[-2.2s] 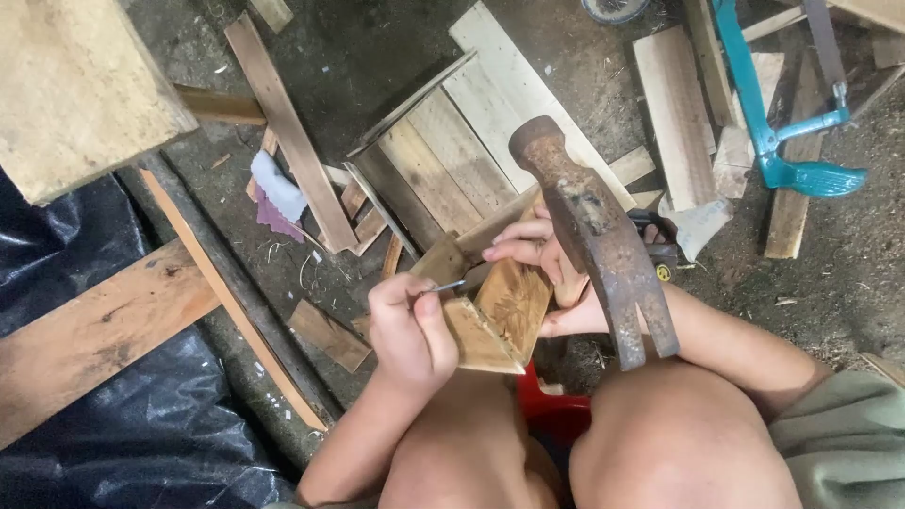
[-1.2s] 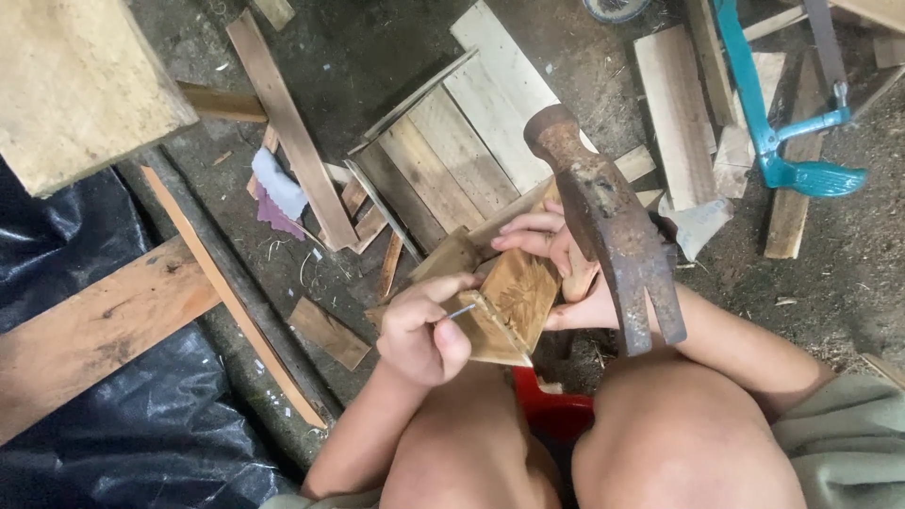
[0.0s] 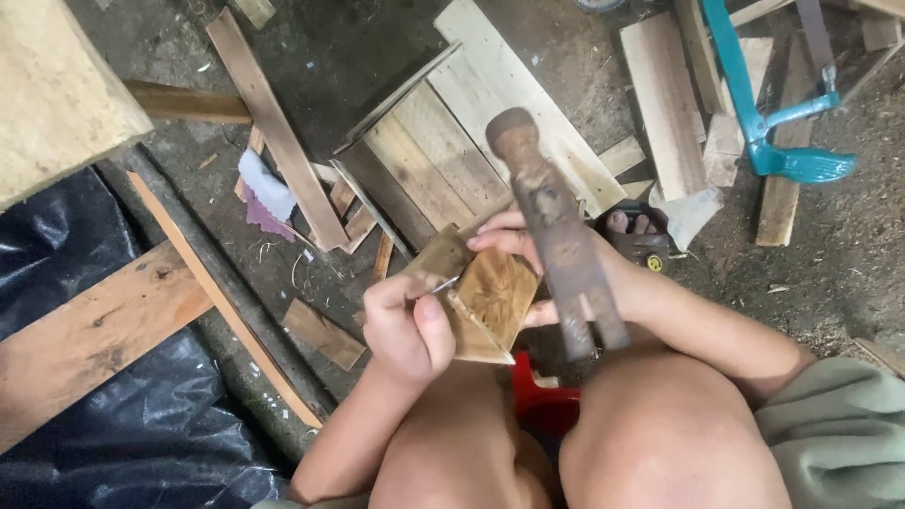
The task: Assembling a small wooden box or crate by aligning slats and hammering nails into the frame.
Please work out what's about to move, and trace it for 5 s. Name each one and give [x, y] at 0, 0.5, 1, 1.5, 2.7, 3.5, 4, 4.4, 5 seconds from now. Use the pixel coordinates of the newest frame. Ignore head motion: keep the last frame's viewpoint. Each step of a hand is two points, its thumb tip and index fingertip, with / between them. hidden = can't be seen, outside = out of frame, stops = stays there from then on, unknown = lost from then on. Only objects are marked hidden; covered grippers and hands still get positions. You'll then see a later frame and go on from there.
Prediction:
claw hammer with rusty head: [559, 243] [538, 273] [506, 261] [705, 172] stops
small wooden slat frame: [485, 286] [479, 284] [487, 264] [472, 243] [483, 273] [493, 283] [492, 279] [492, 277] [498, 271]
small metal nail: [444, 286] [415, 308] [401, 281] hidden [443, 216] [472, 294] [476, 298] [473, 288] [466, 282]
left hand: [425, 296]/[433, 286] [398, 305]/[413, 290] [362, 274]/[395, 274] [315, 256]/[329, 256] [423, 237]/[433, 241] [492, 312]/[466, 295] [497, 321]/[467, 295] [498, 308]/[465, 290] [496, 269]/[470, 268]
right hand: [512, 329]/[477, 250] [497, 359]/[463, 253] [469, 330]/[453, 244] [615, 174]/[626, 158] [457, 369]/[434, 248] [486, 372]/[467, 262] [480, 370]/[466, 262] [469, 366]/[458, 260] [460, 350]/[457, 243]

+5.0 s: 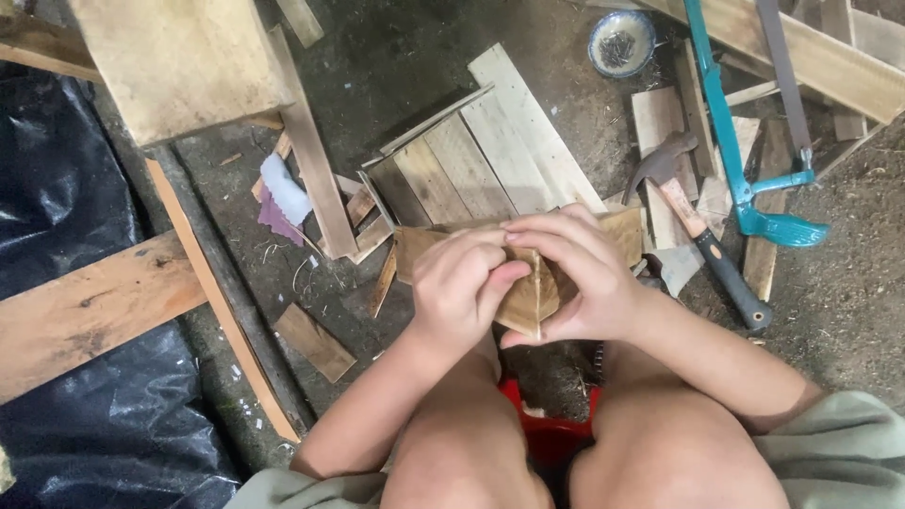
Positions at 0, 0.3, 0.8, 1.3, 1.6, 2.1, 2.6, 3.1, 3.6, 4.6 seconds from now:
small metal nail: [505, 275] [502, 272] [499, 273] [497, 272] [477, 280] [442, 285] [453, 297] [446, 295] [447, 290] [465, 293]
left hand: [533, 267]/[506, 266] [520, 287]/[499, 266] [507, 273]/[505, 264] [512, 268]/[506, 260] [485, 275]/[480, 263] [442, 286]/[457, 271] [442, 304]/[446, 293] [429, 303]/[430, 294] [437, 302]/[431, 292] [475, 305]/[463, 294]
right hand: [490, 338]/[505, 238] [487, 342]/[504, 236] [486, 341]/[503, 240] [486, 348]/[502, 243] [516, 355]/[506, 229] [495, 335]/[488, 259] [498, 337]/[492, 265] [505, 345]/[496, 272] [502, 339]/[496, 268] [503, 323]/[499, 256]

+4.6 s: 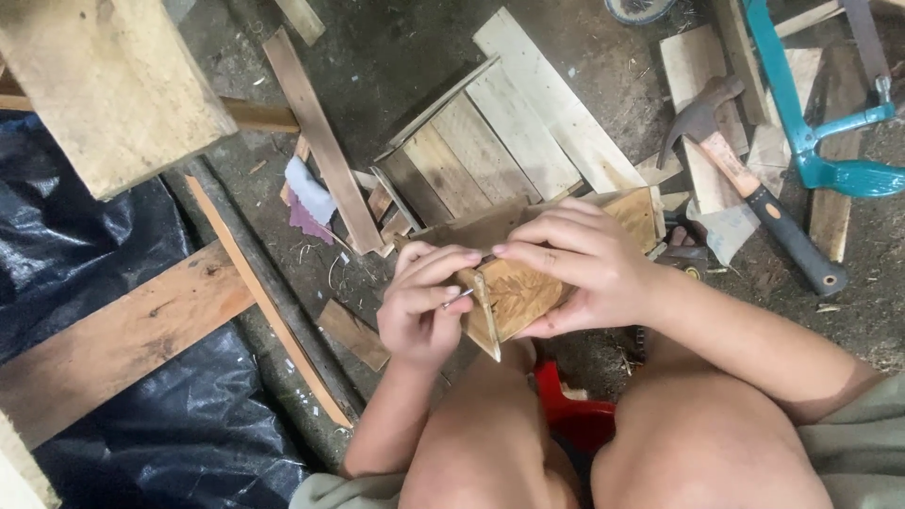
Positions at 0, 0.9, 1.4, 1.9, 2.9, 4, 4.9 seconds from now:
small wooden slat frame: [546, 260] [544, 264] [541, 264] [539, 264] [546, 266] [459, 226] [581, 251]
small metal nail: [460, 297] [439, 292] [433, 298] [435, 299] [440, 298] hidden hidden
left hand: [469, 310]/[458, 297] [440, 303]/[462, 271] [422, 311]/[447, 276] [424, 315]/[448, 281] [446, 315]/[461, 276] [549, 157]/[543, 148] [459, 269]/[467, 235]
right hand: [510, 321]/[495, 253] [504, 333]/[485, 264] [497, 341]/[473, 269] [489, 347]/[471, 272] [494, 342]/[480, 272] [558, 210]/[543, 160] [521, 330]/[501, 226]

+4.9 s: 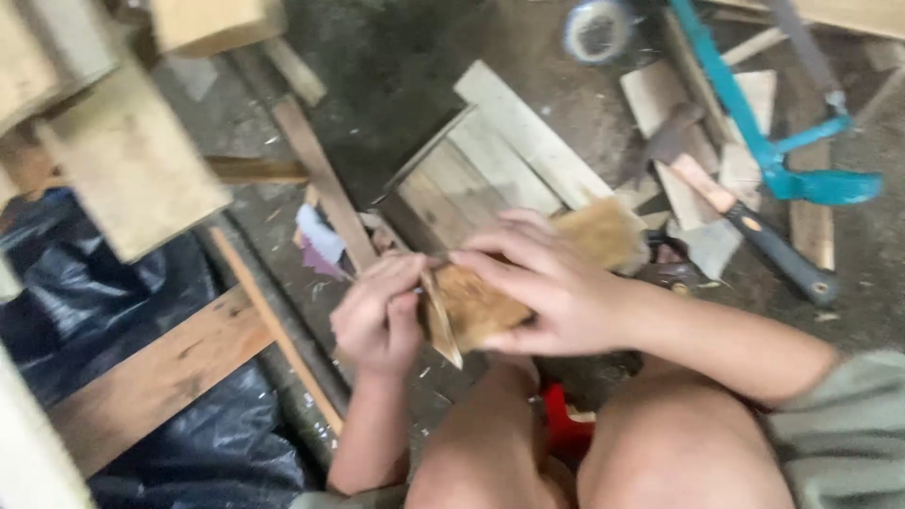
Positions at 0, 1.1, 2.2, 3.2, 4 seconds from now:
small wooden slat frame: [520, 276] [522, 310] [485, 289] [432, 261] [444, 264]
left hand: [413, 298]/[426, 268] [391, 360]/[412, 314] [431, 300]/[430, 274] [497, 197]/[482, 198] [487, 200]/[485, 194]
right hand: [475, 347]/[450, 259] [473, 400]/[450, 317] [474, 345]/[452, 268] [551, 219]/[562, 157] [727, 205]/[725, 205]

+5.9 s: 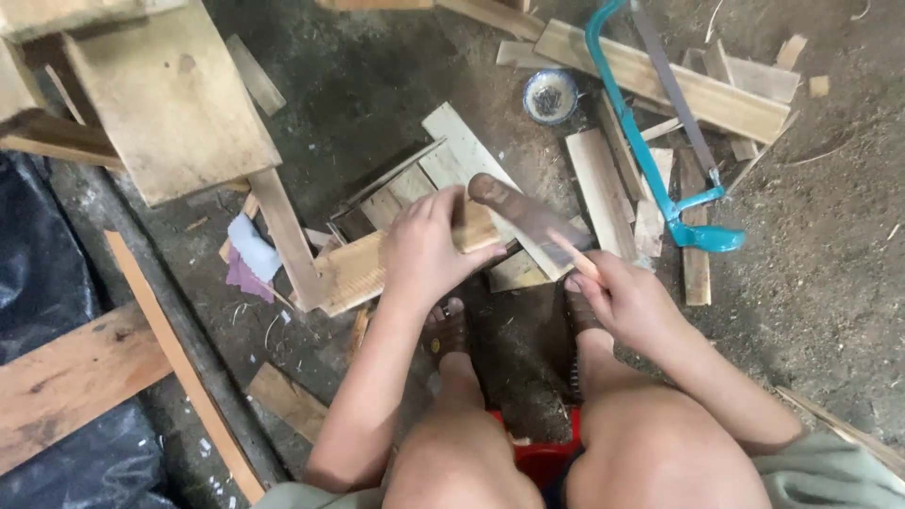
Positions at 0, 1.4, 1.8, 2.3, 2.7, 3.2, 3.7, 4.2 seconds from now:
claw hammer with rusty head: [568, 250] [592, 241] [557, 242] [554, 248] [548, 251] [550, 249] [558, 251] [601, 263]
small wooden slat frame: [407, 257] [405, 263] [419, 269] [427, 272] [431, 271] [426, 268] [430, 268] [419, 264]
small metal nail: hidden [469, 209] [471, 217] [476, 219] [477, 228] [459, 227] [471, 222] hidden
left hand: [499, 256]/[464, 190] [496, 253]/[465, 199] [474, 227]/[470, 209] [481, 220]/[471, 211] [487, 231]/[472, 214] [468, 233]/[458, 217] [471, 227]/[466, 216] [503, 266]/[467, 200]
right hand: [576, 282]/[586, 270] [585, 272]/[585, 275] [559, 271]/[564, 274] [557, 275]/[559, 274] [555, 280]/[558, 276] [557, 278]/[558, 275] [563, 279]/[566, 277] [583, 271]/[583, 272]

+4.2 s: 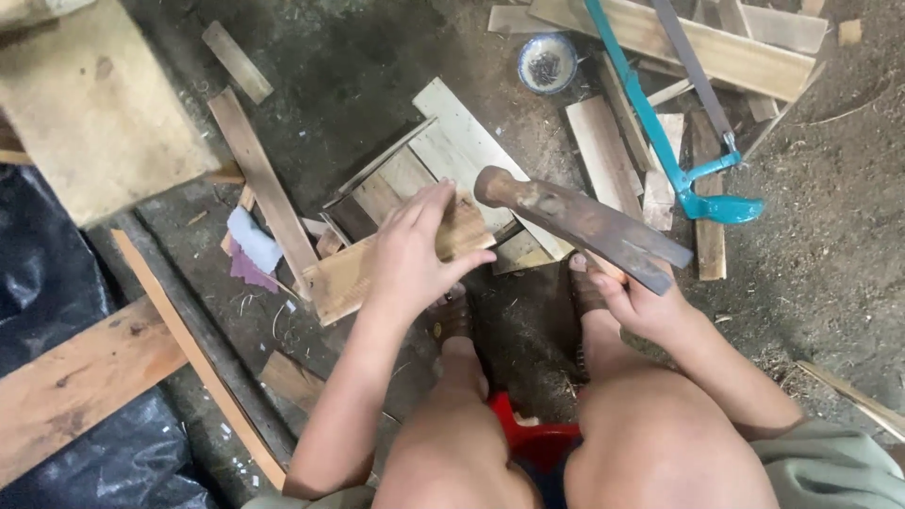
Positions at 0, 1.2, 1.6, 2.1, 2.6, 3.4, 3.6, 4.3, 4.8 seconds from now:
claw hammer with rusty head: [597, 252] [606, 253] [606, 249] [596, 271] [568, 265] [703, 216] [680, 218] [590, 254] [654, 249]
small wooden slat frame: [399, 263] [399, 281] [399, 277] [397, 278] [398, 281] [405, 295] [405, 295] [404, 259] [401, 260]
left hand: [493, 258]/[454, 189] [475, 227]/[475, 210] [470, 229]/[475, 225] [469, 227]/[470, 223] [473, 221]/[470, 216] [342, 389]/[350, 358] [314, 337]/[294, 295] [448, 281]/[395, 212] [446, 278]/[397, 210]
right hand: [579, 261]/[580, 261] [595, 279]/[596, 276] [596, 283]/[591, 267] [594, 292]/[595, 269] [601, 290]/[605, 273] [681, 264]/[668, 257] [659, 263]/[654, 256] [573, 278]/[573, 264] [615, 265]/[626, 270]

